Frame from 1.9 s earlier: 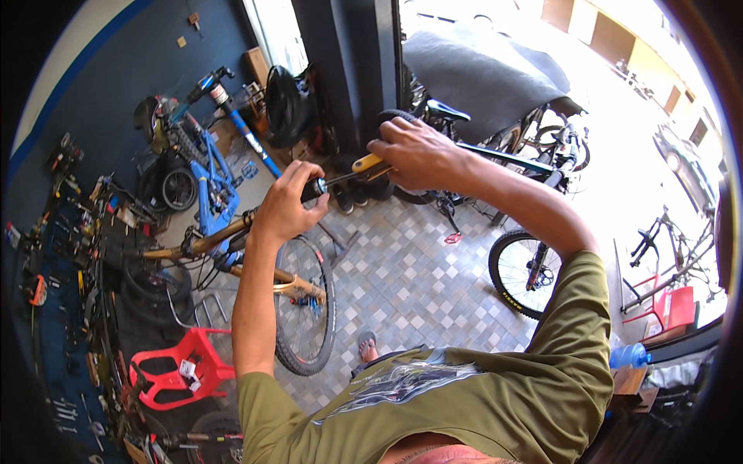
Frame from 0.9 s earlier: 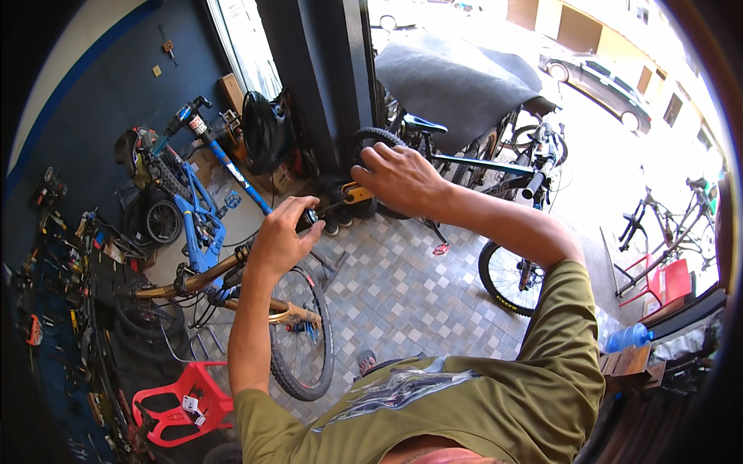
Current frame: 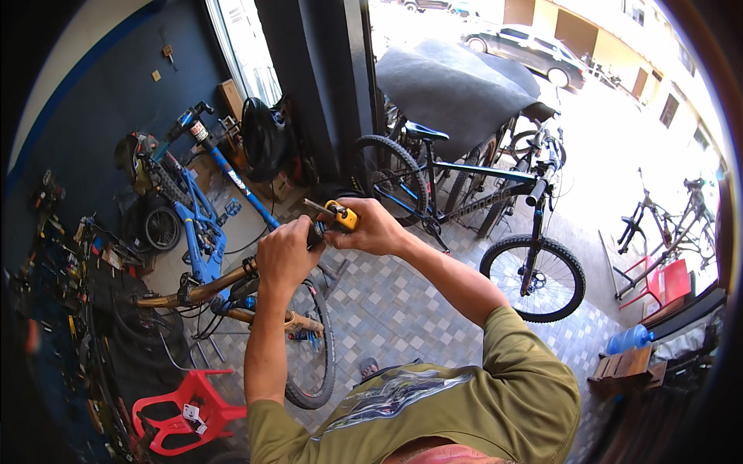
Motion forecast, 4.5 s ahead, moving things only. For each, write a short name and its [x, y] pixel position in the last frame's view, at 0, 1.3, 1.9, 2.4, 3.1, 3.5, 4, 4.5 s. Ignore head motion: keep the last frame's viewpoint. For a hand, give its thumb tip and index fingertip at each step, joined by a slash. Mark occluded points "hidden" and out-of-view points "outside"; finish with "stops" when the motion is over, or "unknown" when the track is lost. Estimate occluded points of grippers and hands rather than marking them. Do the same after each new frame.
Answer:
yellow folding hex key multi-tool: [340, 216] [342, 236] [341, 251] [346, 256] [360, 233] [392, 244] [390, 234] [383, 226]
left hand: [322, 238]/[306, 231] [328, 262]/[309, 251] [324, 258]/[310, 252] [325, 265]/[310, 253] [323, 262]/[310, 255] [333, 260]/[326, 238] [332, 259]/[329, 238] [335, 253]/[328, 234]
right hand: [330, 238]/[327, 219] [332, 268]/[325, 238] [339, 268]/[326, 235] [341, 271]/[335, 238] [344, 266]/[342, 228] [393, 260]/[383, 234] [388, 257]/[384, 234] [389, 241]/[377, 220]

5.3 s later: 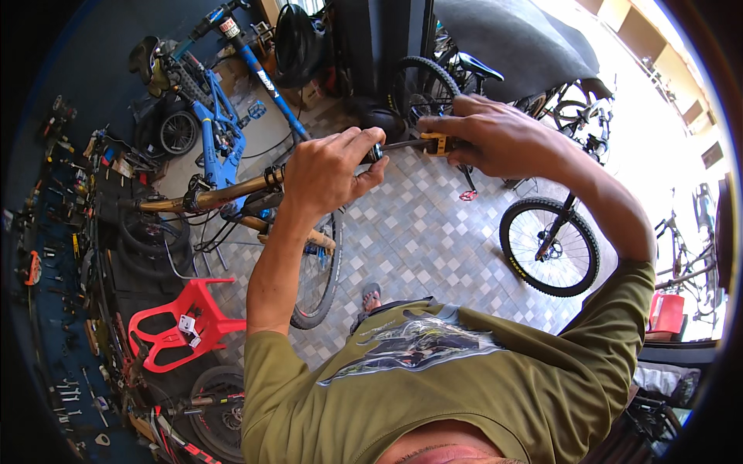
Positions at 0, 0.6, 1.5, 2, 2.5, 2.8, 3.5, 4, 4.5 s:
yellow folding hex key multi-tool: [439, 143] [433, 134] [456, 113] [410, 127] [402, 134] [405, 137] [406, 147] [380, 159] [398, 158]
left hand: [382, 158]/[378, 135] [378, 155]/[375, 132] [380, 150]/[376, 111] [371, 155]/[357, 122] [370, 155]/[356, 123] [370, 165]/[356, 128] [368, 170]/[357, 141] stops
right hand: [448, 153]/[430, 118] [431, 145]/[443, 121] [456, 123]/[445, 93] [380, 153]/[374, 129] [385, 149]/[378, 116] [378, 167]/[376, 118] [386, 170]/[381, 131] [376, 175]/[378, 139] [392, 172]/[387, 142]

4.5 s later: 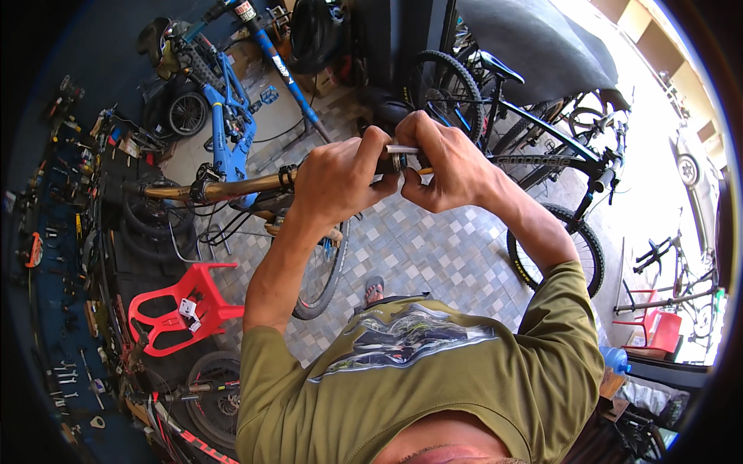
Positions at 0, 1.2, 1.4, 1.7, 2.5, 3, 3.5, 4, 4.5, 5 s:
yellow folding hex key multi-tool: [423, 162] [448, 160] [445, 158] [442, 151] [434, 151] [448, 147] [451, 153] [530, 189] [473, 168] [490, 177]
left hand: [392, 174]/[382, 143] [397, 167]/[398, 135] [398, 167]/[401, 134] [400, 167]/[402, 134] [400, 165]/[400, 130] [403, 167]/[409, 139] [408, 168]/[407, 134] [403, 133]/[395, 105] [394, 151]/[393, 123] [395, 148]/[394, 119]
right hand: [414, 177]/[412, 145] [437, 165]/[446, 161] [431, 162]/[441, 161] [427, 156]/[434, 159] [424, 157]/[436, 157] [429, 155]/[435, 152] [430, 156]/[435, 154] [513, 143]/[509, 160] [427, 137]/[424, 140] [416, 127]/[420, 150]

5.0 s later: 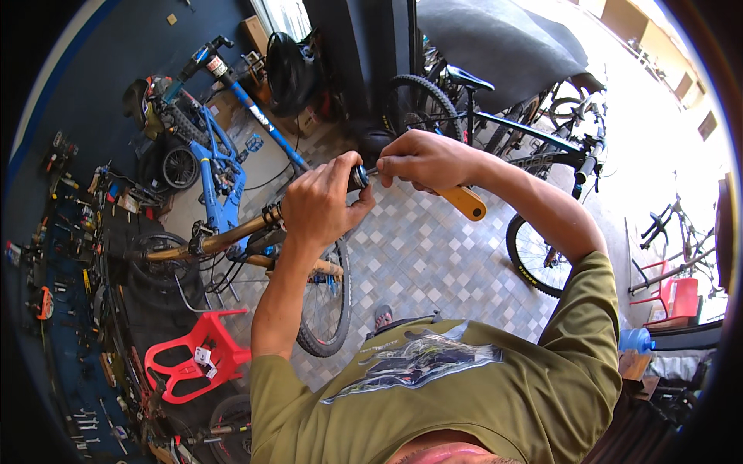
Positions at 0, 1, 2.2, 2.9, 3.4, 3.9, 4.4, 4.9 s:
yellow folding hex key multi-tool: [457, 197] [415, 180] [449, 185] [424, 206] [395, 174] [396, 181] [388, 190] [383, 196]
blue handlebar end plug: [362, 176] [362, 176] [362, 176] [362, 176] [363, 182] [366, 188] [368, 202] [369, 211]
left hand: [364, 186]/[356, 160] [371, 190]/[364, 162] [370, 187]/[363, 161] [362, 187]/[349, 129] [359, 190]/[354, 133] [364, 201]/[349, 136] [364, 219]/[346, 153] [369, 221]/[347, 158]
right hand: [377, 163]/[387, 184] [386, 181]/[389, 176] [383, 172]/[388, 169] [376, 188]/[372, 157] [376, 187]/[365, 161] [374, 205]/[364, 161] [368, 224]/[361, 182] [371, 228]/[367, 197]

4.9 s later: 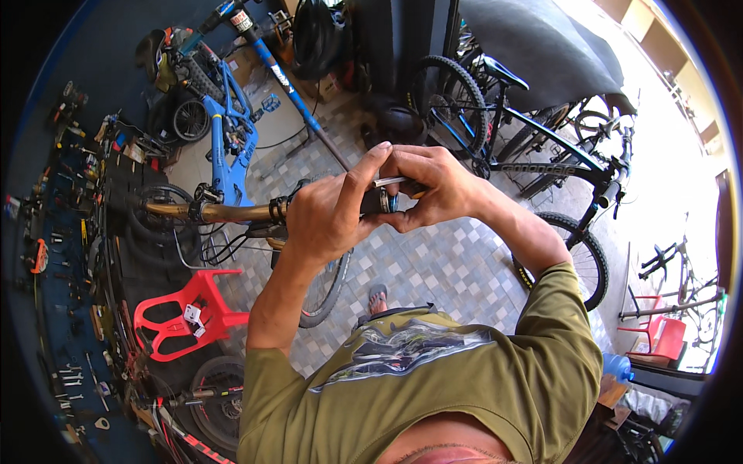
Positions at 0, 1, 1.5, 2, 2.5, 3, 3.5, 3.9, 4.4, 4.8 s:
yellow folding hex key multi-tool: [410, 188] [464, 235] [454, 245] [439, 231] [438, 238] [439, 246] [449, 271] [427, 236] [430, 224] [426, 242]
blue handlebar end plug: [392, 201] [393, 149] stops
left hand: [389, 211]/[380, 142] [391, 189]/[390, 159] [394, 181]/[391, 149] [399, 195]/[399, 166] [431, 241]/[434, 217] [413, 227]/[413, 218] [417, 236]/[421, 230] [398, 228]/[393, 230] [412, 211]/[407, 207] [383, 165]/[381, 121]
right hand: [391, 220]/[393, 186] [449, 175]/[434, 195] [423, 188]/[412, 202] [476, 157]/[448, 176] [474, 162]/[444, 176] [461, 175]/[412, 185] [427, 207]/[404, 235] [404, 260]/[406, 224] [407, 228]/[408, 204] [418, 191]/[394, 198]

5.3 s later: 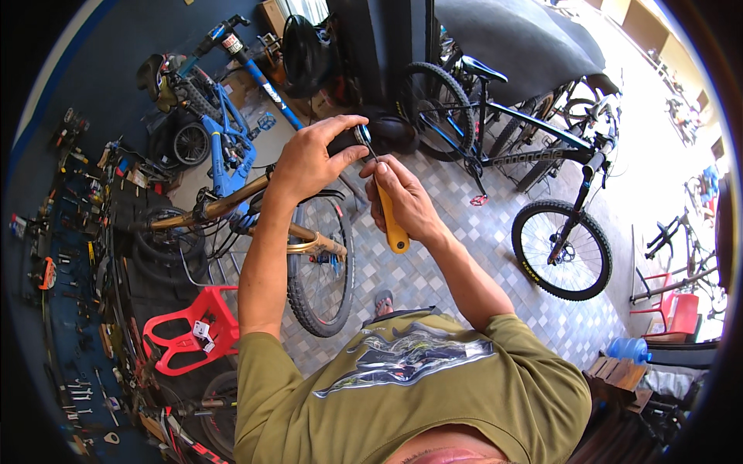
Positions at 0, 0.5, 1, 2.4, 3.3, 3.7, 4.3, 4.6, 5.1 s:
yellow folding hex key multi-tool: [391, 216] [399, 210] [389, 213] [387, 199] [393, 172] [394, 186] [396, 192] [399, 184] [399, 194]
blue handlebar end plug: [365, 135] [365, 135] [365, 135] [365, 135] [366, 173] [368, 187] [373, 189] stops
left hand: [365, 150]/[363, 118] [367, 143]/[362, 116] [366, 140]/[362, 113] [367, 134]/[361, 100] [364, 192]/[355, 135] [365, 206]/[358, 156] [368, 206]/[358, 180] stops
right hand: [383, 163]/[365, 176] [391, 150]/[372, 167] [370, 157]/[365, 166] [368, 160]/[376, 170] [376, 192]/[375, 162] [378, 205]/[379, 180] [381, 210]/[383, 188] [384, 203]/[388, 182] [390, 202]/[392, 185]

